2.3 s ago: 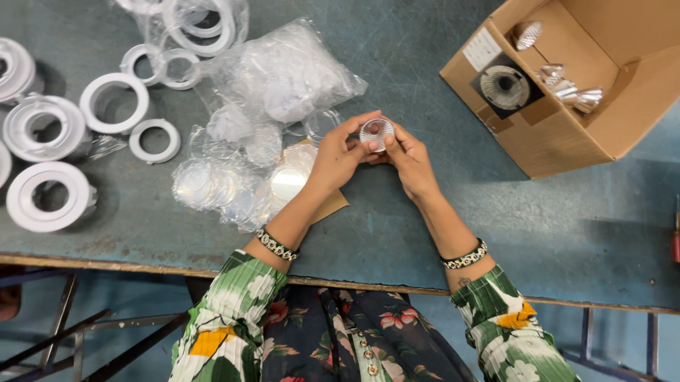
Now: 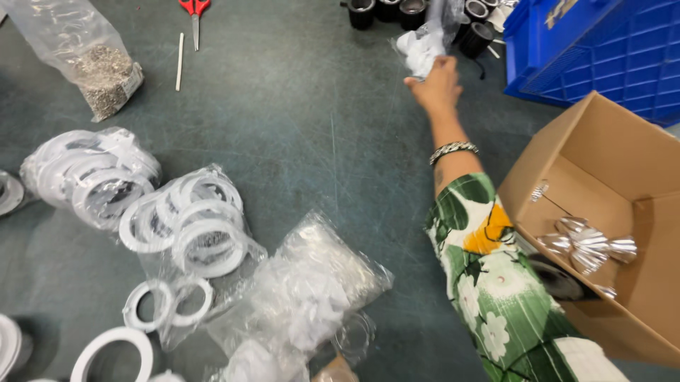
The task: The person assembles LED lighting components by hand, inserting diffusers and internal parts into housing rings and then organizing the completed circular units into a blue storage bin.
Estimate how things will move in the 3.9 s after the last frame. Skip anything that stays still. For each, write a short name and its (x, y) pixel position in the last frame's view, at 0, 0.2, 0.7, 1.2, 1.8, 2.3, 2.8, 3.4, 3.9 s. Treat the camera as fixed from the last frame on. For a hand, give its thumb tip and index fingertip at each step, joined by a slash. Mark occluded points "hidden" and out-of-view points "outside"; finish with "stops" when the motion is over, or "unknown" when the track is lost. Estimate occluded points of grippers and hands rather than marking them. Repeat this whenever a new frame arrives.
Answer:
clear plastic bag of white discs: (427, 42) (429, 44) (408, 280) stops
clear plastic bag of translucent parts: (308, 286) (308, 286) (308, 286) (323, 314) (323, 292) (348, 296) stops
large bunch of wrapped clear lenses: (260, 363) (260, 363) (260, 363) (260, 363) (260, 363) (321, 381) (319, 367) (327, 375) (333, 374)
right hand: (408, 79)/(437, 58) (397, 83)/(424, 62) (399, 356)/(396, 335) (333, 377)/(319, 335) (342, 313)/(330, 303) (381, 351)/(365, 321) (386, 346)/(368, 313) outside outside/(345, 355)

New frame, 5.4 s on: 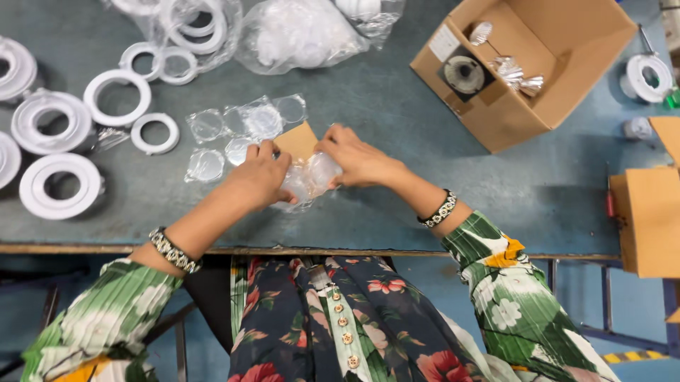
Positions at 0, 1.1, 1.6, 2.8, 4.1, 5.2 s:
clear plastic bag of white discs: (370, 13) (370, 13) (370, 13) outside outside (336, 28)
large bunch of wrapped clear lenses: (308, 178) (300, 170) (271, 144) (221, 95) hidden hidden
left hand: (293, 203)/(284, 164) (286, 178)/(277, 161) (287, 148)/(258, 123) (242, 110)/(203, 70) (355, 16)/(355, 13) (217, 154)/(188, 131)
right hand: (333, 188)/(317, 149) (313, 179)/(312, 156) (286, 151)/(284, 120) outside outside (278, 96)/(271, 74)

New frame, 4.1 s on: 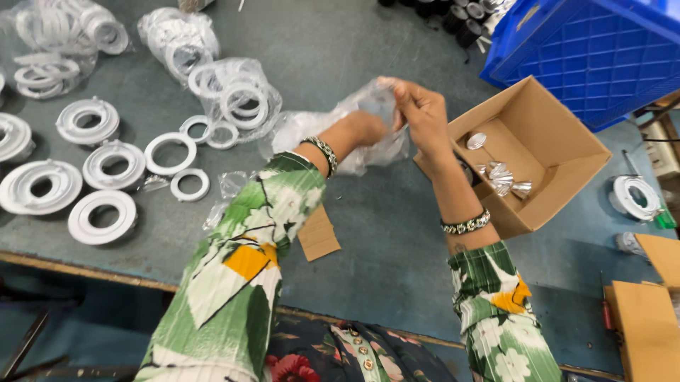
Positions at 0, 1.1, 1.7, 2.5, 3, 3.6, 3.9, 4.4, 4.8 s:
clear plastic bag of white discs: (374, 125) (359, 147) stops
small bunch of wrapped clear lenses: (232, 191) (232, 191) (238, 218) (253, 208) (265, 217) (286, 198) (291, 197) (224, 167) (204, 237)
left hand: (374, 140)/(374, 137) (238, 236)/(219, 212) (233, 237)/(226, 211) (236, 208)/(233, 185) (277, 213)/(277, 171) (290, 206)/(298, 176) (293, 210)/(300, 172) (247, 168)/(232, 142) (235, 238)/(224, 209)
right hand: (398, 87)/(380, 85) (301, 191)/(299, 174) (300, 199)/(304, 175) (304, 203)/(297, 176) (308, 205)/(305, 182) (318, 180)/(319, 171) (318, 176)/(318, 170) (296, 177)/(298, 168) (256, 200)/(259, 182)

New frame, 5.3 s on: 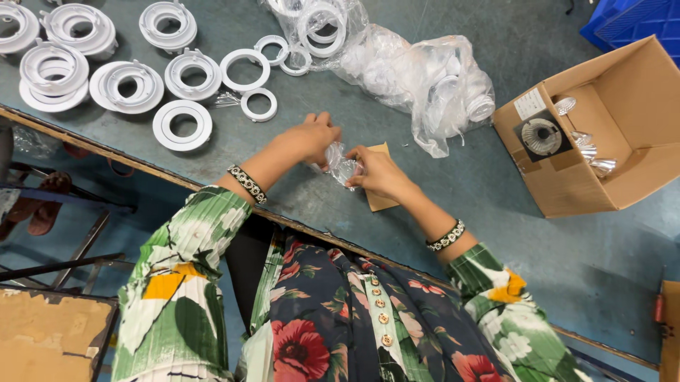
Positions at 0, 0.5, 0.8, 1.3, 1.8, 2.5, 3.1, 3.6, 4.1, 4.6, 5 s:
small bunch of wrapped clear lenses: (338, 161) (336, 159) (300, 145) (363, 139) hidden hidden hidden hidden hidden hidden hidden
left hand: (322, 171)/(336, 140) (325, 173)/(330, 140) (305, 139)/(297, 131) (369, 138)/(367, 115) (445, 117)/(454, 108) (281, 149)/(285, 128) (233, 196)/(254, 153) (240, 191)/(255, 154) (245, 165)/(271, 160) (250, 183)/(277, 177) (284, 198)/(290, 163)
right hand: (348, 186)/(349, 157) (347, 188)/(354, 157) (352, 147)/(352, 137) (401, 165)/(401, 149) (443, 230)/(441, 220) (446, 239)/(455, 227) (420, 232)/(438, 212) (428, 214)/(439, 200) (457, 208)/(469, 196) (451, 225)/(462, 213) (453, 236)/(467, 223)

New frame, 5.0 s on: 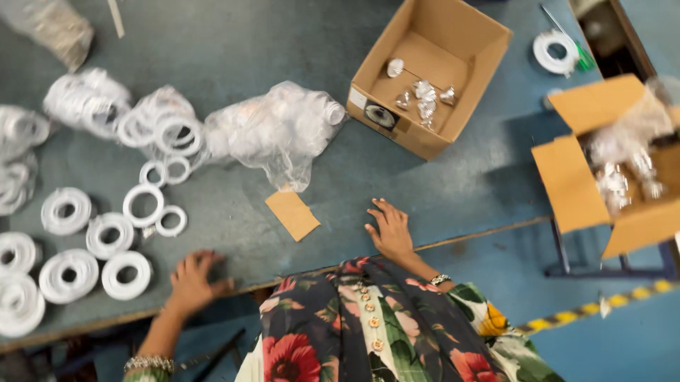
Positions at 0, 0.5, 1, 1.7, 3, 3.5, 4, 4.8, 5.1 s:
clear plastic bag of white discs: (297, 129) (303, 130) (281, 45) outside stops
cardboard box of silver reflectors: (428, 80) (428, 80) (428, 80) (405, 57) outside stops
left hand: (227, 282)/(217, 252) (303, 131)/(265, 103) unknown
right hand: (367, 226)/(370, 210) (387, 230)/(383, 224) (424, 245)/(421, 242) (425, 175)/(419, 190) outside outside outside outside outside

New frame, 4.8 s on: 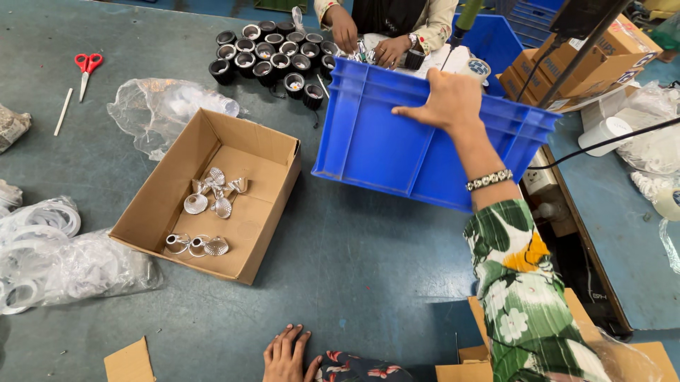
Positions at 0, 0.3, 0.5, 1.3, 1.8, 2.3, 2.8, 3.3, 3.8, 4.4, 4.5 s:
cardboard box of silver reflectors: (210, 196) (210, 196) (210, 196) (210, 196) (210, 196) (234, 239) (267, 298) stops
blue plastic storage bin: (430, 133) (425, 150) (422, 157) (399, 167) (392, 198) (394, 258) (381, 311) (383, 328) (396, 336) stops
white housing ring: hidden hidden hidden (313, 339) (313, 339) (313, 339) (313, 339) (313, 339) (326, 310) (325, 300) (329, 300)
left hand: (320, 356)/(306, 330) (321, 359)/(306, 334) (321, 362)/(307, 337) (320, 364)/(305, 338) (332, 365)/(319, 339) (243, 309)/(249, 287) (191, 298)/(209, 283) (318, 365)/(319, 340) (328, 341)/(319, 319) (337, 315)/(316, 293) (338, 317)/(320, 295)
right hand: (395, 113)/(436, 91) (384, 150)/(423, 128) (379, 170)/(417, 151) (370, 222)/(386, 203) (361, 268)/(373, 250) (356, 350)/(373, 333) outside outside outside outside outside

